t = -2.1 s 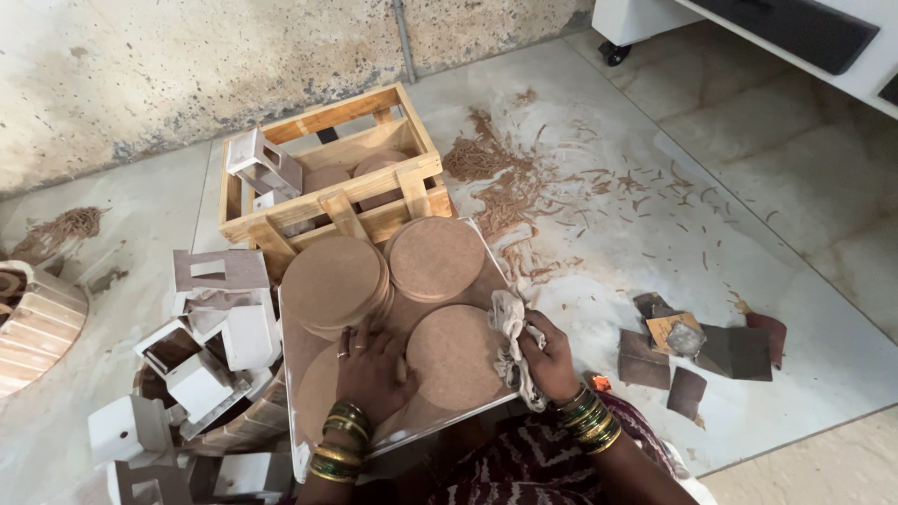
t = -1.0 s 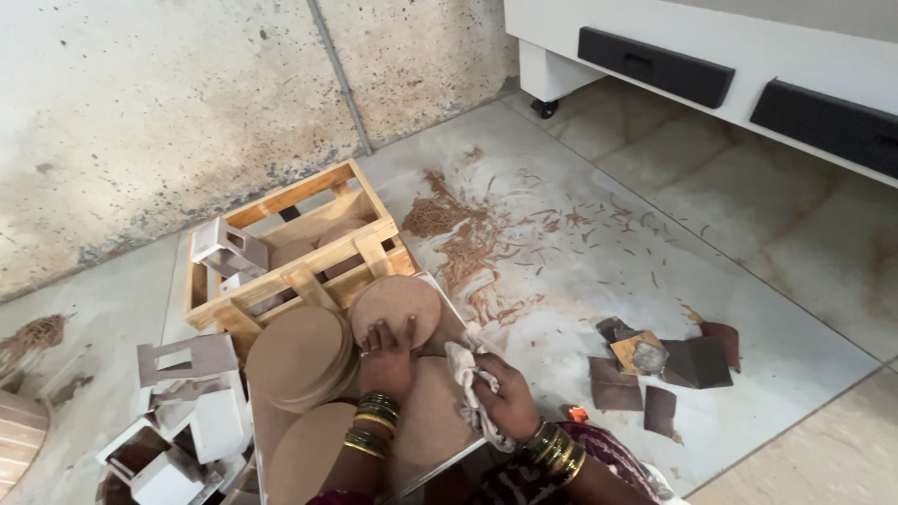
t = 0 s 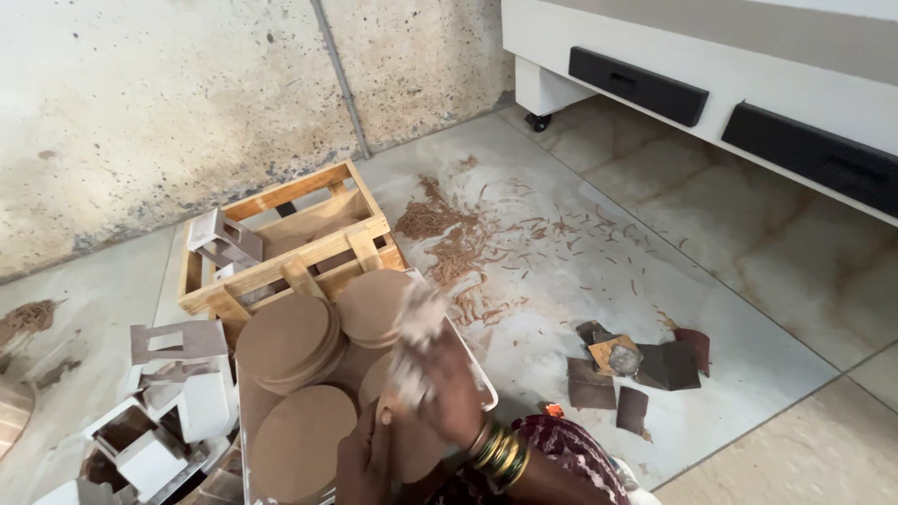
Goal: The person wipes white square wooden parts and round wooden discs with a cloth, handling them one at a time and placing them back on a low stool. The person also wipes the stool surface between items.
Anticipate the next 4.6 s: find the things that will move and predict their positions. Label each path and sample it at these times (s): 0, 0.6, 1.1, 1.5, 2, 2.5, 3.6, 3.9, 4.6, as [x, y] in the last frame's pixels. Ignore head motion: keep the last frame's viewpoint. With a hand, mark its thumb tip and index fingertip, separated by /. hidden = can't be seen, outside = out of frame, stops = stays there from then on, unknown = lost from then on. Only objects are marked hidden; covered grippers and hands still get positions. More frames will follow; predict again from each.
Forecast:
crumpled off-white cloth: [417, 341] [438, 414] [395, 398] [483, 390] [494, 399] [496, 400] [498, 386] [497, 387] [419, 371]
round brown wooden disc: [397, 393] [381, 427] [432, 408] [370, 415] [396, 398] [404, 383] stops
round brown wooden disc: [375, 303] [375, 303] [375, 303] [375, 303] [375, 303] [375, 303] [375, 303] [378, 302] [448, 380]
left hand: [382, 416]/[387, 400] [353, 410]/[380, 398] [389, 410]/[395, 381] [338, 420]/[320, 398] [406, 433]/[390, 391] [441, 448]/[418, 395] [408, 327]/[383, 294] [396, 320]/[386, 291] [403, 406]/[411, 397]
right hand: [429, 398]/[414, 345] [471, 446]/[444, 440] [421, 450]/[392, 414] [481, 366]/[480, 343] [496, 379]/[489, 354] [499, 372]/[493, 355] [502, 355]/[500, 338] [496, 352]/[494, 337] [430, 423]/[411, 390]

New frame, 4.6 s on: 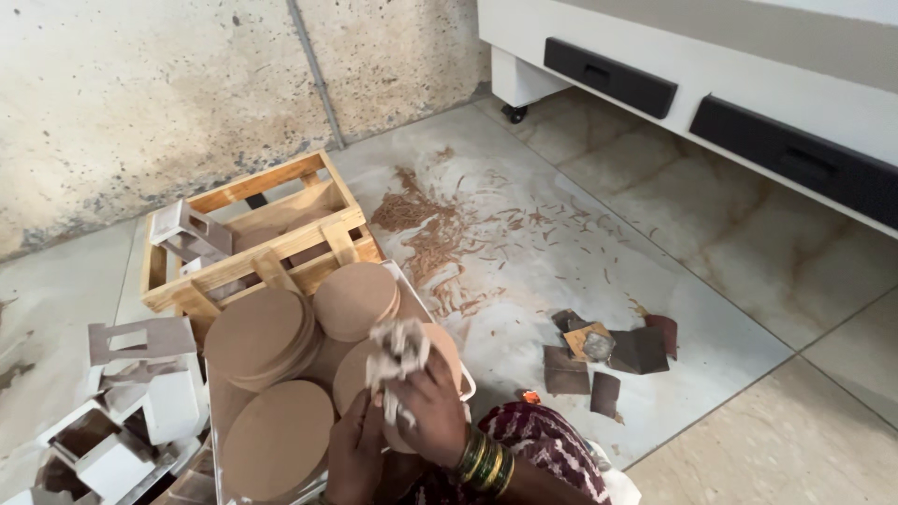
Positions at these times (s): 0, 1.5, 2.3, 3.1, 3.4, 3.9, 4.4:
crumpled off-white cloth: [396, 362] [474, 381] [513, 370] [510, 373] [507, 373] [504, 373] [498, 372]
round brown wooden disc: [425, 370] [357, 406] [380, 382] stops
left hand: [379, 398]/[387, 388] [310, 417]/[300, 394] [414, 414]/[367, 368] [428, 417]/[398, 366] [431, 421]/[396, 364] [400, 318]/[347, 275] [401, 308]/[368, 275]
right hand: [408, 414]/[387, 382] [486, 338]/[476, 336] [542, 329]/[515, 321] [538, 331]/[515, 326] [533, 335]/[509, 330] [516, 338]/[507, 325] [515, 335]/[499, 328]

